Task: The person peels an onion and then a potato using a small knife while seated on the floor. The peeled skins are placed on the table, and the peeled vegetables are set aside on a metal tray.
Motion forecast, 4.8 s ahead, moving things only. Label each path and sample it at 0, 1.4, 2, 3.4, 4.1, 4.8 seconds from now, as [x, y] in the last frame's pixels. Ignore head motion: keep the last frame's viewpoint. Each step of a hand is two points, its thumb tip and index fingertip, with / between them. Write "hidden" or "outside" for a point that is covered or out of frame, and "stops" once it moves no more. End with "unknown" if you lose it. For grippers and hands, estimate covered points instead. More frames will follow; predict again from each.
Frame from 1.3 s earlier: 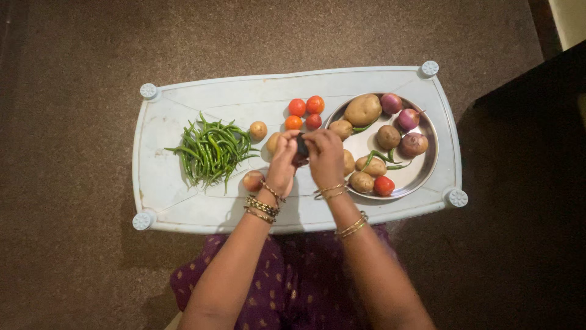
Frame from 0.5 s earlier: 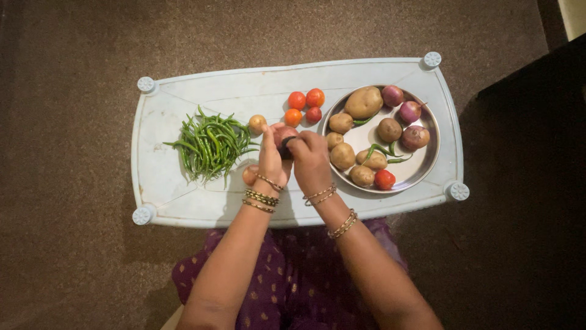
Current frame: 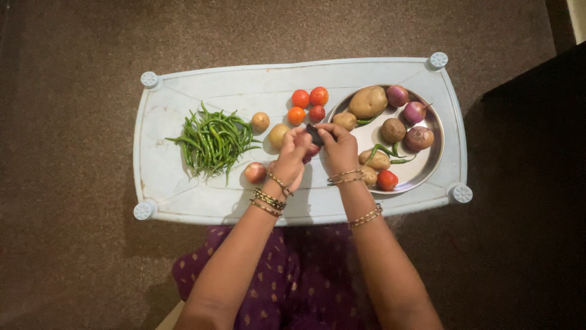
red onion: [309, 148] [291, 134] [301, 142] [298, 134] [303, 145] [308, 143]
small black cloth: [314, 135] [289, 142] [313, 133] [308, 136] [309, 136] [320, 137]
left hand: [306, 138]/[304, 130] [279, 129]/[289, 124] [299, 139]/[297, 123] [283, 126]/[296, 119] [297, 127]/[303, 130] [303, 142]/[305, 127]
right hand: [320, 131]/[317, 127] [289, 154]/[287, 146] [316, 133]/[315, 126] [314, 142]/[314, 137] [316, 140]/[313, 134] [324, 136]/[320, 130]

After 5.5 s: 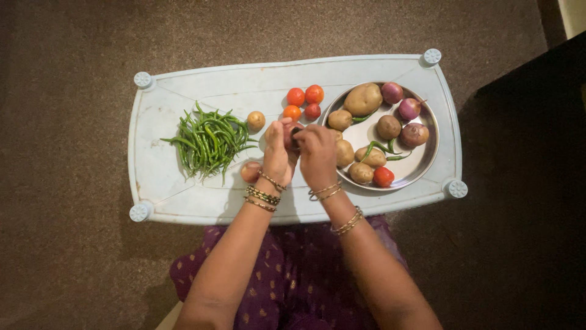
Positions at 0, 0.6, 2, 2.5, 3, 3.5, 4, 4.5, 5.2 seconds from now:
red onion: [291, 134] [299, 134] [300, 142] hidden hidden hidden hidden hidden [305, 133]
small black cloth: [296, 136] [299, 135] [309, 137] [299, 140] [332, 118] [332, 126] [331, 136] [302, 196] [326, 130]
left hand: [274, 125]/[288, 120] [288, 129]/[295, 123] [290, 127]/[300, 123] [278, 133]/[302, 130] [337, 125]/[336, 116] [369, 126]/[373, 113] [340, 137]/[334, 128] [290, 185]/[297, 183] [293, 127]/[299, 119]
right hand: [299, 141]/[298, 137] [304, 141]/[303, 138] [314, 135]/[310, 129] [295, 147]/[297, 130] [340, 129]/[360, 97] [272, 259]/[242, 201] [342, 157]/[354, 130] [303, 202]/[307, 188] [331, 131]/[333, 118]

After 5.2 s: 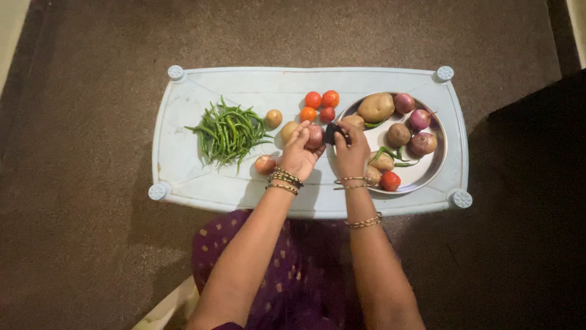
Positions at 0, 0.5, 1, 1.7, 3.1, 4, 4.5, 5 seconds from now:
red onion: [313, 137] [302, 135] [317, 147] [318, 147] [300, 139] [298, 143] [316, 152] [309, 146]
small black cloth: [332, 134] [302, 139] [324, 137] [328, 140] [309, 145] [318, 140] [323, 138] [323, 143]
left hand: [303, 130]/[308, 124] [293, 131]/[299, 123] [310, 136]/[313, 131] [312, 141]/[312, 132] [288, 129]/[297, 130] [281, 130]/[302, 134] [317, 147]/[313, 139] [303, 137]/[308, 134]
right hand: [337, 135]/[340, 123] [304, 145]/[302, 137] [330, 135]/[328, 130] [332, 139]/[328, 133] [310, 148]/[310, 142] [297, 153]/[294, 146] [329, 140]/[327, 137] [324, 144]/[325, 138]

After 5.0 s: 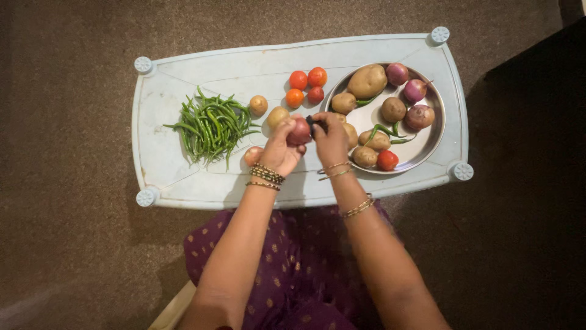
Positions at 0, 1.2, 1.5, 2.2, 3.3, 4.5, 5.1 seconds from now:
red onion: [299, 131] [304, 136] [287, 126] [294, 138] hidden [293, 131] [302, 139]
small black cloth: [314, 126] [311, 121] [287, 136] [298, 129] [286, 138] [305, 125] [309, 125]
left hand: [291, 123]/[297, 118] [304, 133]/[298, 121] [274, 119]/[283, 118] [287, 123]/[290, 122] [276, 120]/[288, 121] [280, 122]/[287, 120] [292, 128]/[296, 123]
right hand: [315, 127]/[316, 120] [317, 122]/[314, 119] [294, 139]/[294, 135] [299, 135]/[301, 129] [290, 139]/[287, 133] [307, 127]/[307, 122] [313, 131]/[308, 123]

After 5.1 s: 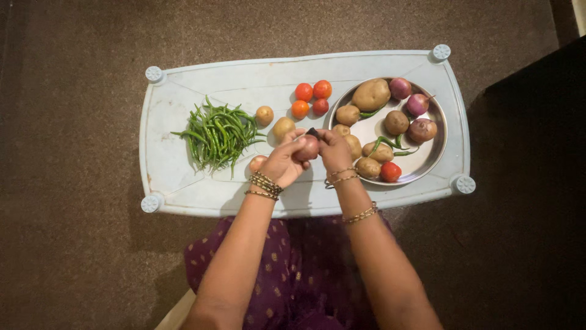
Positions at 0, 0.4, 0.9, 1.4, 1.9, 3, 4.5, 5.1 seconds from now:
red onion: [307, 148] [291, 136] [301, 144] [291, 136] [294, 143] [286, 133] [304, 143] [292, 147]
small black cloth: [313, 134] [289, 145] [308, 133] [301, 139] [301, 137] hidden [322, 133] [292, 140]
left hand: [297, 137]/[301, 132] [277, 127]/[290, 127] [295, 132]/[296, 133] [281, 127]/[287, 126] [285, 129]/[294, 129] [272, 122]/[283, 125] [296, 133]/[301, 130] [281, 131]/[295, 131]
right hand: [317, 139]/[312, 131] [293, 146]/[290, 142] [314, 134]/[311, 130] [303, 143]/[305, 137] [306, 141]/[302, 135] [288, 149]/[290, 143] [323, 134]/[322, 124] [300, 144]/[297, 136]

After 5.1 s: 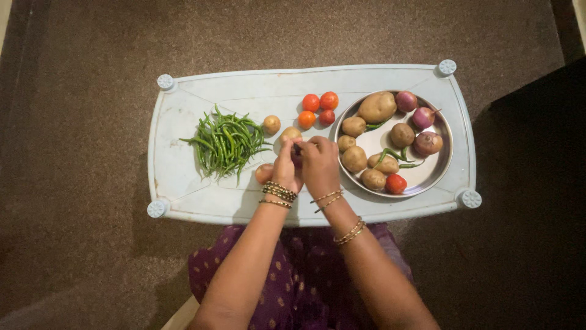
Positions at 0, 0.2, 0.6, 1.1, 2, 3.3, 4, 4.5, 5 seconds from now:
small black cloth: [298, 149] [317, 142] [292, 168] [309, 148] [313, 148] [324, 164] [298, 154] [317, 144] [299, 154]
left hand: [286, 140]/[299, 141] [290, 138]/[300, 139] [291, 142]/[298, 139] [295, 139]/[301, 136] [305, 140]/[305, 138] [327, 157]/[323, 150] [298, 145]/[301, 143] [294, 143]/[297, 139] [286, 138]/[294, 139]
right hand: [304, 153]/[302, 145] [322, 144]/[317, 137] [298, 170]/[288, 164] [309, 150]/[309, 143] [316, 155]/[317, 132] [245, 247]/[243, 215] [304, 165]/[304, 146] [316, 148]/[318, 140] [300, 159]/[301, 148]

